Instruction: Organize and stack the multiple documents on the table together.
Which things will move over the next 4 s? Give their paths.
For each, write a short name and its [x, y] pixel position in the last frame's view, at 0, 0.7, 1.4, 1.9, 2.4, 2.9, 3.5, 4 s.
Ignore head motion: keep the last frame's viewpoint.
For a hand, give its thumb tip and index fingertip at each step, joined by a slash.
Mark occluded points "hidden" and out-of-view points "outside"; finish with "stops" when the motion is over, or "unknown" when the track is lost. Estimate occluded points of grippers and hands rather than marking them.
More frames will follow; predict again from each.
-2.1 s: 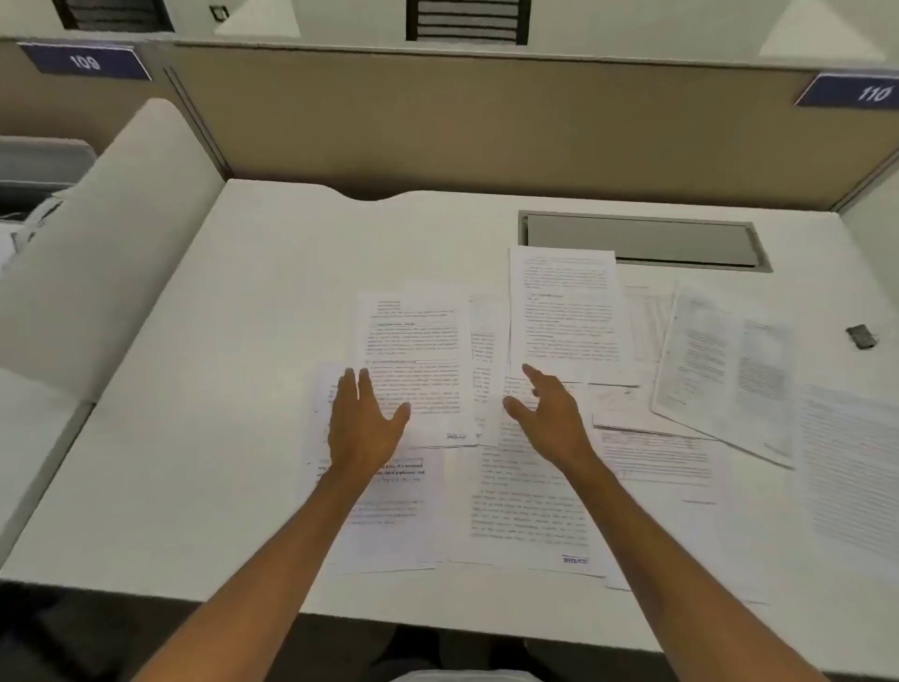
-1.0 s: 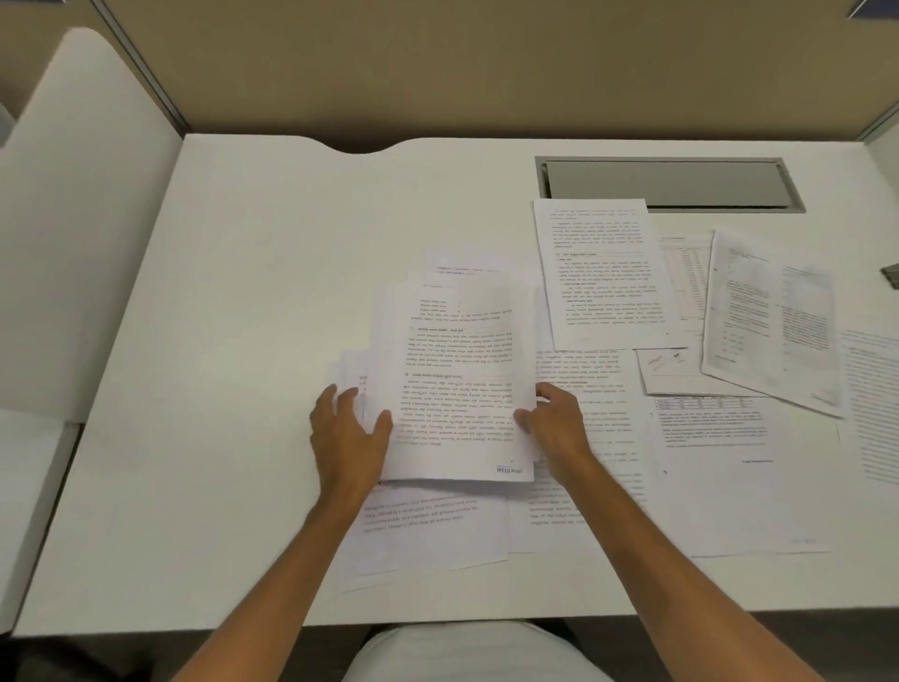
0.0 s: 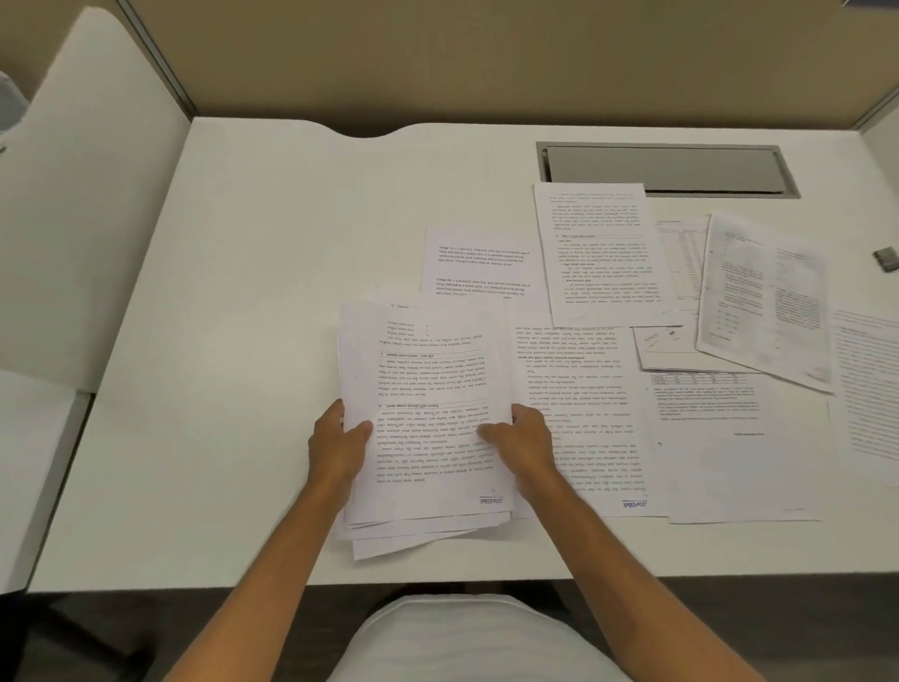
stack of printed documents: [427, 415] [444, 432] [390, 444] [302, 421] [433, 377] [576, 404] [577, 414] [491, 342]
left hand: [369, 421]/[357, 400] [372, 442]/[369, 412] [329, 451]/[324, 426] [242, 445]/[233, 416] [366, 401]/[364, 368] [506, 418]/[502, 403] [519, 418]/[512, 404] [437, 348]/[422, 335]
right hand: [482, 429]/[488, 415] [509, 429]/[505, 427] [501, 422]/[502, 380] [501, 416]/[501, 374] [525, 369]/[503, 369] [621, 424]/[634, 412] [636, 424]/[630, 414] [553, 352]/[554, 343]

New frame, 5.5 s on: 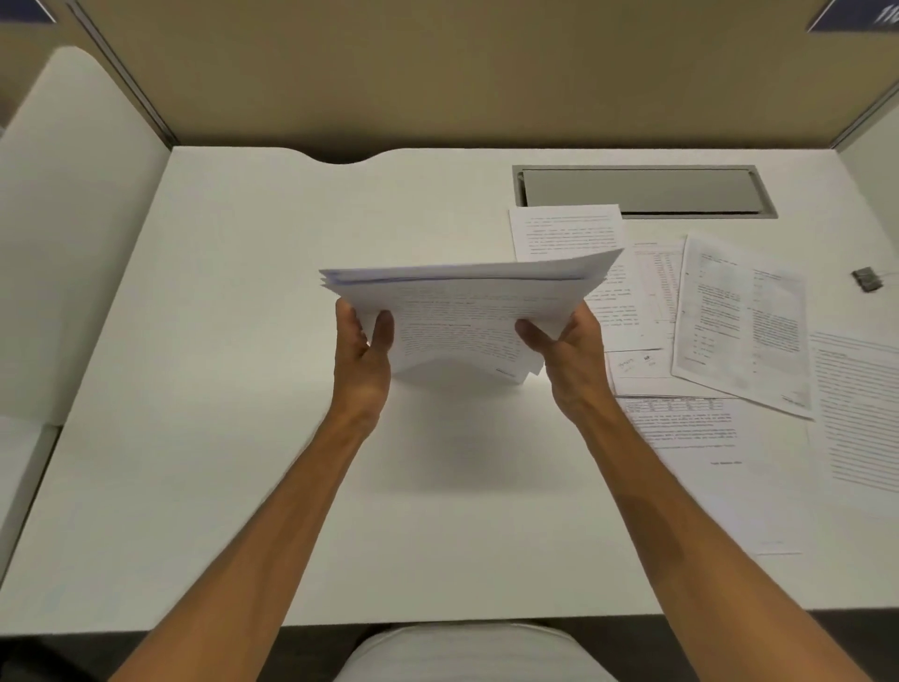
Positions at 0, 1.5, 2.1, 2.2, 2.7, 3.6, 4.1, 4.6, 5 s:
stack of printed documents: [461, 318] [587, 277] [588, 279] [592, 279] [645, 275] [775, 330] [755, 311] [686, 314] [680, 314]
left hand: [389, 313]/[373, 288] [534, 282]/[525, 275] [537, 282]/[529, 276] [539, 285]/[531, 278] [578, 290]/[567, 283] [723, 313]/[717, 301] [699, 296]/[683, 280] [630, 315]/[617, 308] [627, 311]/[608, 310]
right hand: [516, 322]/[533, 290] [633, 294]/[644, 296] [639, 284]/[647, 279] [638, 285]/[641, 278] [698, 298]/[708, 288] [827, 357]/[837, 354] [815, 339]/[818, 321] [755, 325]/[750, 320] [737, 326]/[739, 322]

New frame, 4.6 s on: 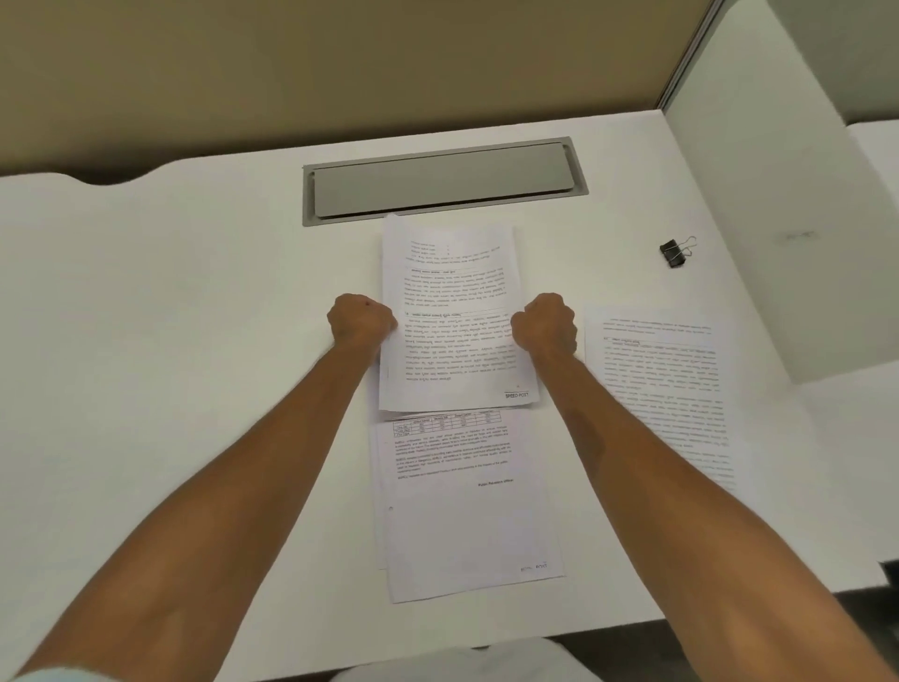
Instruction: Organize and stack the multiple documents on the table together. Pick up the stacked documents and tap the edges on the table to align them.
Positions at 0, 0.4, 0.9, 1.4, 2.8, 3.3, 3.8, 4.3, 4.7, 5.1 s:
stack of printed documents: [455, 318] [454, 317] [455, 345] [448, 443] [647, 407] [660, 410] [670, 410] [669, 413] [652, 395] [586, 340]
left hand: [394, 325]/[384, 319] [396, 320]/[386, 320] [382, 349]/[373, 335] [381, 446]/[372, 436] [571, 397]/[572, 376] [585, 386]/[594, 382] [594, 383]/[595, 375] [613, 395]/[614, 388] [595, 385]/[590, 358] [509, 349]/[509, 312]
right hand: [525, 322]/[528, 316] [508, 325]/[517, 319] [511, 345]/[515, 335] [509, 446]/[525, 428] [714, 420]/[722, 408] [737, 416]/[735, 400] [739, 411]/[756, 398] [732, 412]/[738, 403] [723, 410]/[748, 388] [666, 371]/[656, 335]

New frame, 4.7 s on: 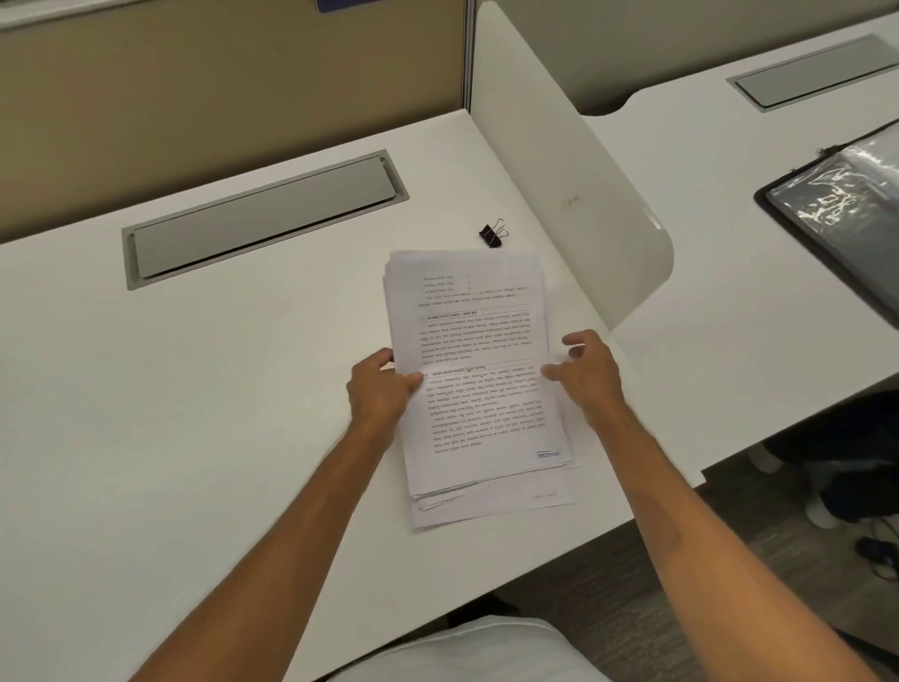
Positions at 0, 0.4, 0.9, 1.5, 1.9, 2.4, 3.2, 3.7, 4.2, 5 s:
stack of printed documents: [476, 371] [370, 341] [245, 340] [250, 375] [255, 361] [268, 362] [218, 389] [230, 414] [237, 427] [223, 389]
left hand: [419, 376]/[409, 353] [299, 367]/[286, 333] [171, 401]/[135, 379] [186, 413]/[137, 394] [192, 418]/[172, 400] [207, 439]/[195, 409] [54, 377]/[25, 346] [76, 475]/[63, 450] [94, 486]/[99, 470] [104, 478]/[121, 480]
right hand: [541, 368]/[562, 344] [446, 350]/[441, 320] [335, 345]/[324, 319] [319, 372]/[321, 335] [317, 367]/[323, 323] [338, 377]/[333, 331] [308, 325]/[295, 325] [335, 353]/[322, 338] [359, 369]/[332, 371] [346, 368]/[335, 345]

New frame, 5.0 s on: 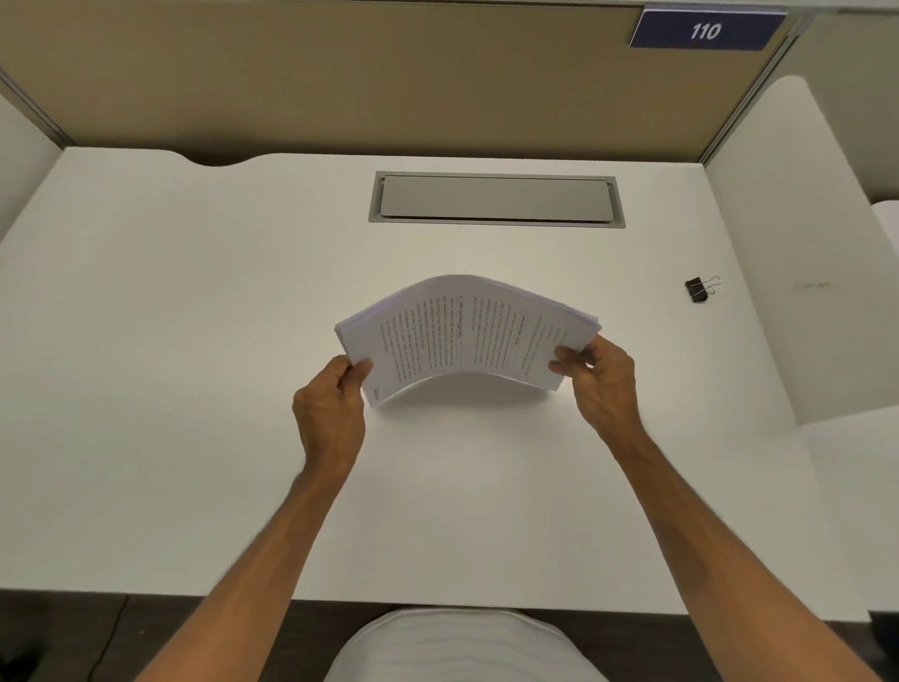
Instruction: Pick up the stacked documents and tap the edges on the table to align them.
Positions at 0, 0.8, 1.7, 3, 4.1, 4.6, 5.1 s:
stack of printed documents: [464, 330] [465, 342] [465, 357] [489, 407] [487, 351] [481, 343] [483, 338]
left hand: [362, 361]/[364, 369] [376, 366]/[357, 342] [345, 373]/[357, 358] [356, 394]/[323, 362] [397, 334]/[408, 312] [404, 357]/[403, 344] [424, 355]/[403, 338]
right hand: [563, 355]/[559, 332] [552, 370]/[552, 343] [561, 367]/[554, 349] [584, 373]/[565, 363] [564, 355]/[554, 336] [539, 361]/[540, 337] [534, 357]/[541, 323]

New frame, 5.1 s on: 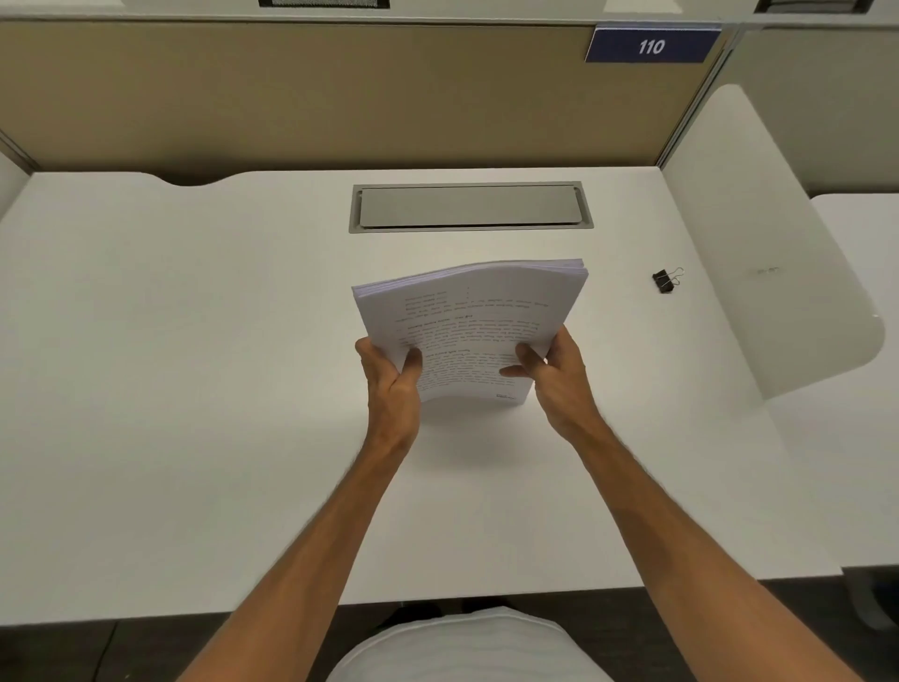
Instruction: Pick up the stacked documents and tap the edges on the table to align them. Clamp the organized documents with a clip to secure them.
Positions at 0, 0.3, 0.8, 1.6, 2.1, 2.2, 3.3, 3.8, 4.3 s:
stack of printed documents: [469, 332] [470, 326] [472, 329] [462, 343] [474, 394] [481, 399] [564, 384] [570, 377] [574, 372]
black binder clip: [663, 281] [663, 281] [663, 281] [663, 281] [663, 281] [663, 281] [663, 281] [667, 281] [598, 267]
left hand: [415, 351]/[394, 336] [418, 354]/[396, 334] [421, 367]/[395, 343] [396, 357]/[390, 345] [375, 305]/[379, 305] [388, 308]/[389, 307] [499, 305]/[496, 300] [502, 303]/[504, 297] [510, 296]/[509, 291]
right hand: [519, 348]/[523, 316] [521, 347]/[524, 312] [519, 356]/[522, 321] [537, 348]/[518, 337] [546, 398]/[525, 387] [555, 405]/[534, 393] [665, 328]/[665, 332] [677, 271]/[687, 275] [614, 261]/[615, 244]

